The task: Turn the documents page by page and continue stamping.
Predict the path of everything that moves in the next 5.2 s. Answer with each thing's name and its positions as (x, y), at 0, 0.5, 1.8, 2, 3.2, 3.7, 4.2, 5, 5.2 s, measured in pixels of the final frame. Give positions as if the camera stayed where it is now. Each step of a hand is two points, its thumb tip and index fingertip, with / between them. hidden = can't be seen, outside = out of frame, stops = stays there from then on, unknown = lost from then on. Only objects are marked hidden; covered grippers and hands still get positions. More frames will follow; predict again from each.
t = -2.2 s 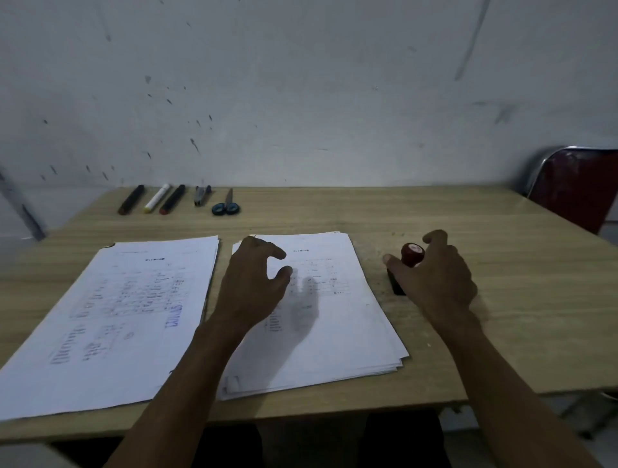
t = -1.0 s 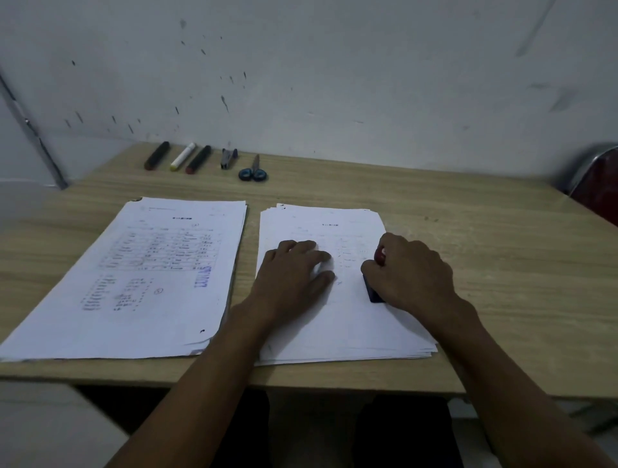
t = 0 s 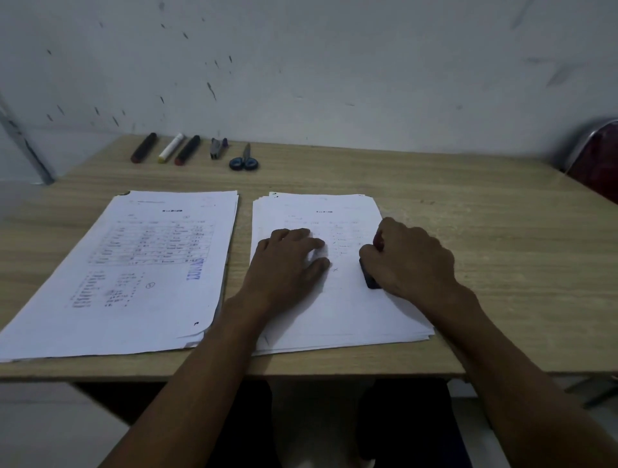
red-handled rubber stamp: (374, 259) (462, 230) (443, 233) stops
paper sheet with filled-in table: (330, 265) (330, 265) (330, 265) (331, 264) (340, 220) (250, 223) (161, 257) (151, 263) (151, 263)
left hand: (326, 257)/(323, 240) (327, 259)/(324, 242) (328, 258)/(322, 243) (327, 260)/(324, 245) (288, 212)/(287, 209) (198, 195)/(189, 201) (111, 235)/(83, 241) (195, 219)/(181, 202) (268, 229)/(261, 216)
right hand: (370, 242)/(380, 242) (458, 215)/(476, 211) (375, 273)/(410, 280) (387, 272)/(409, 267) (417, 238)/(409, 236) (321, 244)/(327, 260) (210, 268)/(223, 265) (242, 257)/(257, 265) (308, 249)/(319, 255)

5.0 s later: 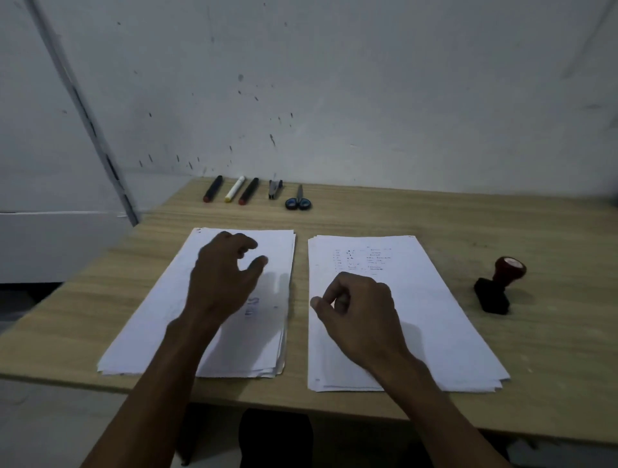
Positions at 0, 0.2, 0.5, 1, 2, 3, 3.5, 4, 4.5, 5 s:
red-handled rubber stamp: (499, 284) (499, 284) (499, 284) (509, 280) (416, 267) (417, 282) (416, 284) (423, 275) (521, 273) (505, 287)
left hand: (267, 257)/(256, 242) (331, 270)/(325, 257) (387, 278)/(381, 270) (386, 286)/(382, 281) (374, 291)/(367, 295) (376, 288)/(370, 285) (374, 291)/(369, 289) (375, 294)/(372, 293) stops
right hand: (311, 296)/(324, 303) (370, 291)/(383, 297) (473, 281)/(502, 271) (493, 274)/(515, 263) (412, 262)/(419, 257) (418, 258)/(418, 260) (418, 263)/(416, 263) (418, 261)/(422, 252) (504, 261)/(517, 262) (490, 281)/(496, 275)

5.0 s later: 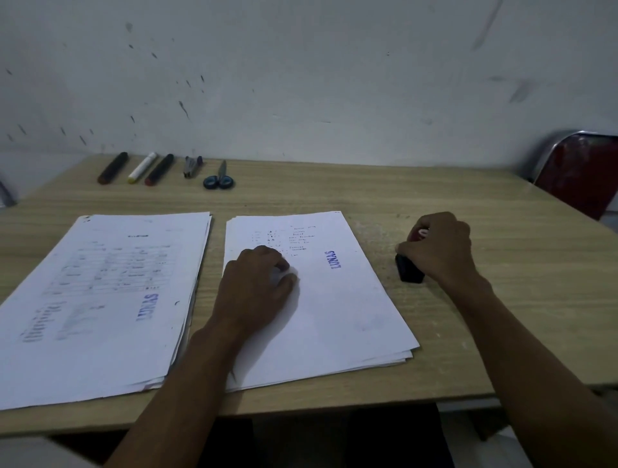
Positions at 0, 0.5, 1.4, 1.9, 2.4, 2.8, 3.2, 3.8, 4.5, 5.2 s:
red-handled rubber stamp: (414, 256) (416, 250) (416, 250) (416, 250) (416, 250) (416, 250) (416, 250) (416, 250) (416, 250) (372, 237)
paper sheet with handwritten list: (306, 290) (306, 290) (302, 232) (184, 271) (114, 296) (105, 300) stops
left hand: (292, 276)/(286, 274) (290, 276)/(285, 274) (259, 223)/(220, 208) (126, 234)/(122, 240) (66, 263)/(41, 260) (64, 269)/(34, 263) (74, 273)/(38, 261) (145, 236)/(128, 220) (304, 257)/(301, 243) (271, 246)/(264, 233)
right hand: (402, 250)/(407, 245) (374, 262)/(399, 267) (379, 253)/(384, 251) (259, 274)/(266, 289) (162, 295)/(188, 291) (145, 301)/(166, 277) (139, 303)/(163, 284) (173, 290)/(192, 251) (402, 253)/(440, 227) (361, 236)/(375, 231)

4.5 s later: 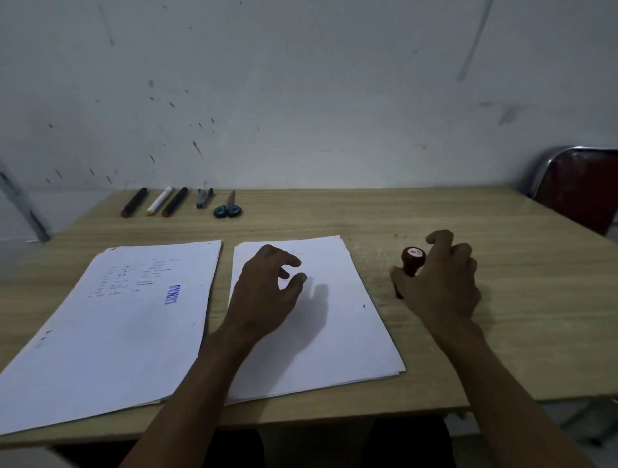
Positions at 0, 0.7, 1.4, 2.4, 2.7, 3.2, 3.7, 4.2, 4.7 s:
red-handled rubber stamp: (410, 265) (364, 257) (322, 266) (323, 275) (331, 264) (403, 259) (408, 267) stops
left hand: (303, 277)/(299, 264) (273, 269)/(267, 257) (291, 288)/(283, 281) (289, 293)/(281, 286) stops
right hand: (395, 271)/(428, 246) (354, 256)/(367, 252) (320, 263)/(327, 257) (320, 261)/(329, 254) (329, 261)/(337, 249) (392, 248)/(407, 236) (397, 262)/(412, 248) (394, 269)/(418, 246) (346, 309)/(369, 309)

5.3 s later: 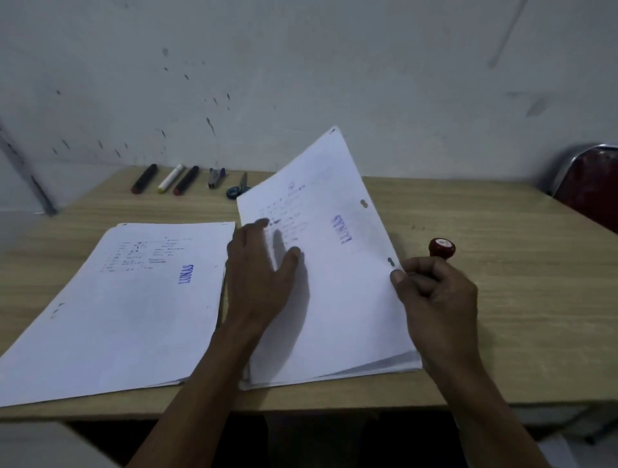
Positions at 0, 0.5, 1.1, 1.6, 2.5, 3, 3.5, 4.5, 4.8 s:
red-handled rubber stamp: (439, 254) (439, 254) (439, 254) (439, 254) (439, 254) (434, 258) (364, 256) (351, 273) (349, 275)
paper sheet with handwritten lines: (323, 265) (250, 261) (150, 297) (144, 300) stops
left hand: (295, 244)/(269, 222) (199, 240)/(197, 235) (98, 273)/(75, 264) (110, 272)/(68, 259) (310, 262)/(309, 244) (316, 260)/(313, 247) (318, 273)/(316, 267) (315, 271)/(309, 264) (313, 270)/(308, 265)
right hand: (393, 271)/(396, 269) (312, 271)/(319, 259) (191, 298)/(212, 266) (168, 312)/(192, 271) (410, 254)/(445, 227) (423, 239)/(441, 237) (359, 241)/(364, 237) (347, 230)/(363, 243) (355, 240)/(362, 247)

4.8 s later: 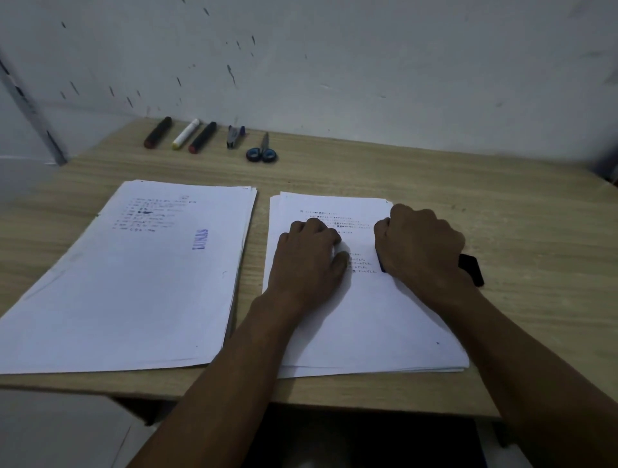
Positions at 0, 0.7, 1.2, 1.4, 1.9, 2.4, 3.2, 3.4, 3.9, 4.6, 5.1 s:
red-handled rubber stamp: (383, 259) (384, 257) (492, 233) (494, 247) (474, 249) (481, 248) stops
printed sheet with black margin marks: (352, 278) (352, 278) (352, 278) (352, 278) (352, 278) (352, 278) (351, 272) (356, 271) (360, 218) (212, 236) (167, 264)
left hand: (343, 250)/(337, 244) (339, 253)/(335, 247) (338, 255)/(336, 249) (338, 256)/(336, 249) (337, 254)/(335, 248) (337, 256)/(335, 249) (339, 242)/(334, 238) (337, 233)/(334, 221) (299, 205)/(296, 209) (136, 197)/(130, 204) (102, 228)/(85, 230)
right hand: (394, 220)/(401, 229) (382, 220)/(397, 226) (473, 205)/(499, 215) (474, 223)/(499, 229) (454, 231)/(481, 234) (428, 271)/(452, 277) (420, 279)/(426, 275) (427, 283)/(437, 284) (460, 247)/(456, 248) (279, 254)/(282, 279) (198, 278)/(230, 274)

